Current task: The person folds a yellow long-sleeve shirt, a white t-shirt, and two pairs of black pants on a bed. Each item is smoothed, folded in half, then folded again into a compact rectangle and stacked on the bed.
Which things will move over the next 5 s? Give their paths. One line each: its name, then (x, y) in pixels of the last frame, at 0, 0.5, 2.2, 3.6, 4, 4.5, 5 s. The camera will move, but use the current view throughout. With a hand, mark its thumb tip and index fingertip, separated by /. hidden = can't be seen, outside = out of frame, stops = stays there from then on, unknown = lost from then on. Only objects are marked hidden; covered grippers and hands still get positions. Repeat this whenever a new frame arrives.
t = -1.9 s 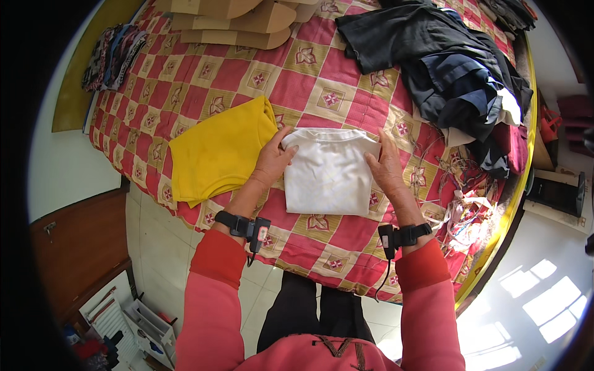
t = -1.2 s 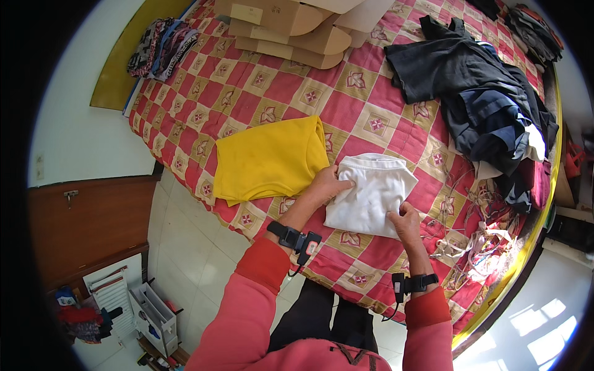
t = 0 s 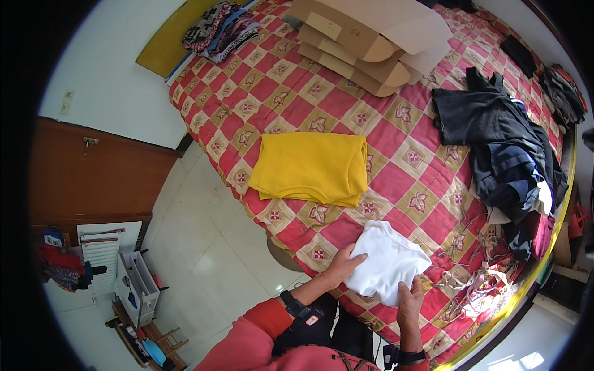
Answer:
white t-shirt: (385, 262) (309, 151) (302, 164) (313, 179) (319, 165) (294, 144) (302, 161)
left hand: (367, 256)/(367, 248) (268, 152)/(270, 144) (338, 165)/(330, 143) (301, 168)/(310, 161) (308, 148)/(308, 140) (262, 153)/(260, 152) (286, 171)/(289, 169)
right hand: (401, 284)/(407, 273) (336, 183)/(344, 163) (426, 244)/(441, 231) stops

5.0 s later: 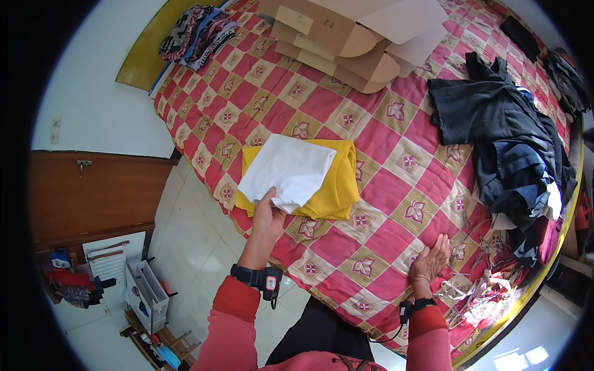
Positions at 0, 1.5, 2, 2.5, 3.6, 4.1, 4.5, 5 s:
white t-shirt: (287, 172) (299, 176) (296, 179) (293, 181) (295, 193) (329, 179) (325, 179) (272, 167)
yellow long-sleeve shirt: (334, 185) (334, 185) (334, 185) (342, 178) (292, 139) (337, 231) (343, 232) (304, 200)
left hand: (271, 185)/(274, 182) (269, 175)/(267, 170) (268, 188)/(267, 177) (264, 188)/(255, 178) (288, 238)/(281, 225) (304, 196)/(291, 173) (289, 159)/(280, 142) (237, 158)/(226, 143)
right hand: (427, 248)/(443, 234) (429, 249)/(445, 235) (428, 249)/(444, 235) (428, 249)/(443, 235) (330, 160)/(330, 138) (417, 229)/(425, 227) (412, 271)/(419, 262) (409, 269)/(416, 260)

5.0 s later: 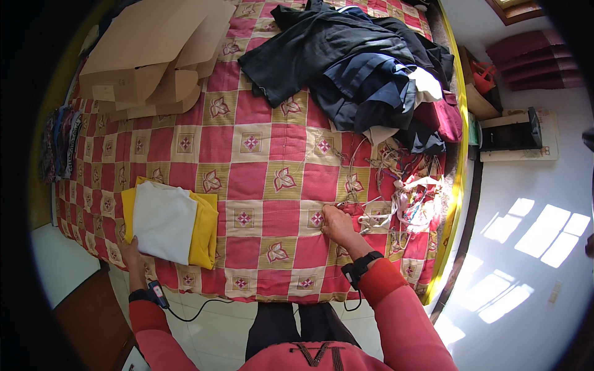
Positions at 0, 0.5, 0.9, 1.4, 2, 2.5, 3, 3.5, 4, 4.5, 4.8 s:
black pants: (311, 48) (311, 48) (311, 48) (311, 48) (311, 42) (309, 78) (269, 83) (262, 87) (263, 222) (280, 242) (280, 242)
navy blue garment: (367, 88) (367, 88) (366, 84) (333, 111) (314, 157) (314, 157) (314, 157) (314, 157) (314, 157) (301, 149) (309, 147)
left hand: (134, 233)/(120, 227) (243, 247)/(236, 228) (245, 244)/(237, 224) (246, 243)/(236, 224) (242, 237)/(239, 227) (241, 236)/(238, 227) (241, 236)/(237, 224) (247, 240)/(239, 223) (248, 231)/(245, 220) (244, 232)/(244, 224) (242, 232)/(242, 226)
right hand: (325, 226)/(326, 215) (322, 224)/(321, 215) (376, 113)/(383, 99) (291, 239)/(293, 240) (386, 77)/(388, 67) (317, 217)/(325, 214) (291, 110)/(296, 74) (270, 148)/(266, 141) (319, 307)/(317, 310) (313, 198)/(327, 158) (293, 204)/(297, 165)

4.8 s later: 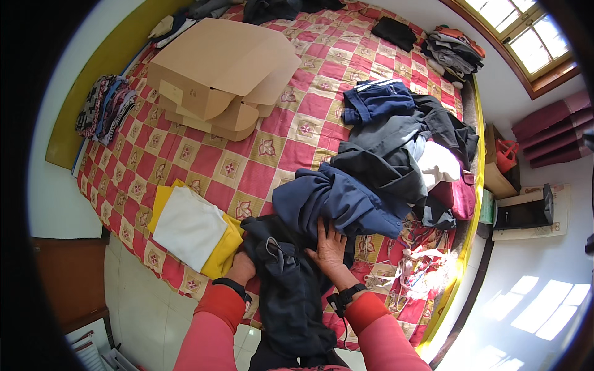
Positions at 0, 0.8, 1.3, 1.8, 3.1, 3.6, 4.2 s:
black pants: (288, 283) (288, 283) (285, 279) (294, 283) (296, 276) (306, 284) (310, 302)
navy blue garment: (336, 204) (467, 122) (425, 137) stops
left hand: (254, 262)/(255, 257) (252, 262)/(252, 259) (253, 262)/(253, 259) (257, 259)/(256, 252) (258, 230)/(250, 215) (296, 287)/(296, 276) (315, 365)/(321, 347)
right hand: (309, 250)/(321, 217) (502, 159)/(508, 149) (295, 265)/(304, 245) (331, 300)/(334, 291) (332, 302)/(337, 294) (338, 311)/(341, 306) (332, 345)/(338, 329)

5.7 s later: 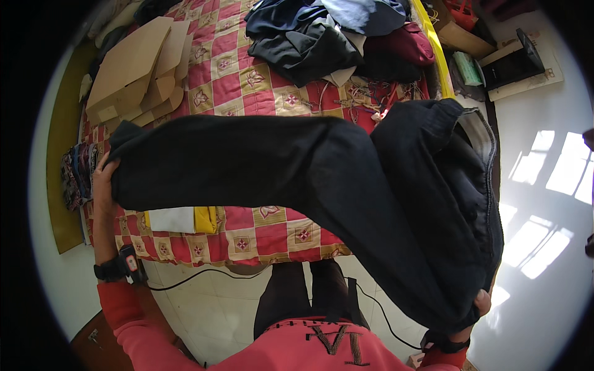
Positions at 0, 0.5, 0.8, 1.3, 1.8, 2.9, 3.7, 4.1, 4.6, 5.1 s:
black pants: (343, 185) (309, 191) (304, 192) (309, 193) (304, 200) (269, 197) (263, 193) (282, 214) (312, 202) (303, 193)
left hand: (115, 159)/(121, 149) (133, 204)/(119, 194) (153, 217)/(144, 213) (164, 218)/(153, 213) (160, 268)/(151, 261) (158, 243)/(152, 240) (128, 233)/(123, 229) (102, 261)/(103, 259) (145, 254)/(144, 253) (173, 264)/(172, 260)
right hand: (472, 284)/(475, 245) (406, 225)/(412, 214) (388, 232)/(397, 218) (391, 229)/(398, 228) (409, 241)/(414, 239) (403, 230)/(408, 219) (403, 234)/(405, 223) (433, 228)/(431, 228) (420, 230)/(419, 220) (306, 218)/(294, 212)

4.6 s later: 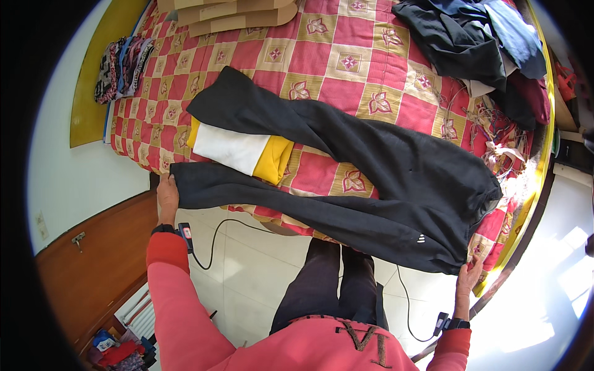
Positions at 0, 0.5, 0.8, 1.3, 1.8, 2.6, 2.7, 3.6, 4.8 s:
black pants: (385, 190) (380, 178) (382, 183) (396, 194) (400, 187) (394, 180) (394, 181) (381, 174) (370, 195)
left hand: (171, 174)/(169, 173) (200, 195)/(200, 189) (174, 200)/(175, 202) (172, 220)/(171, 220) (188, 173)/(184, 168) (226, 86)/(217, 85) (226, 86)/(218, 86) (179, 158)/(179, 146) (170, 196)/(173, 184)
right hand: (466, 264)/(469, 255) (386, 210)/(378, 198) (387, 204)/(384, 189) (388, 272)/(394, 262) (453, 229)/(457, 220) (470, 191)/(483, 168) (470, 191)/(483, 168) (473, 188)/(484, 163) (486, 188)/(489, 183)

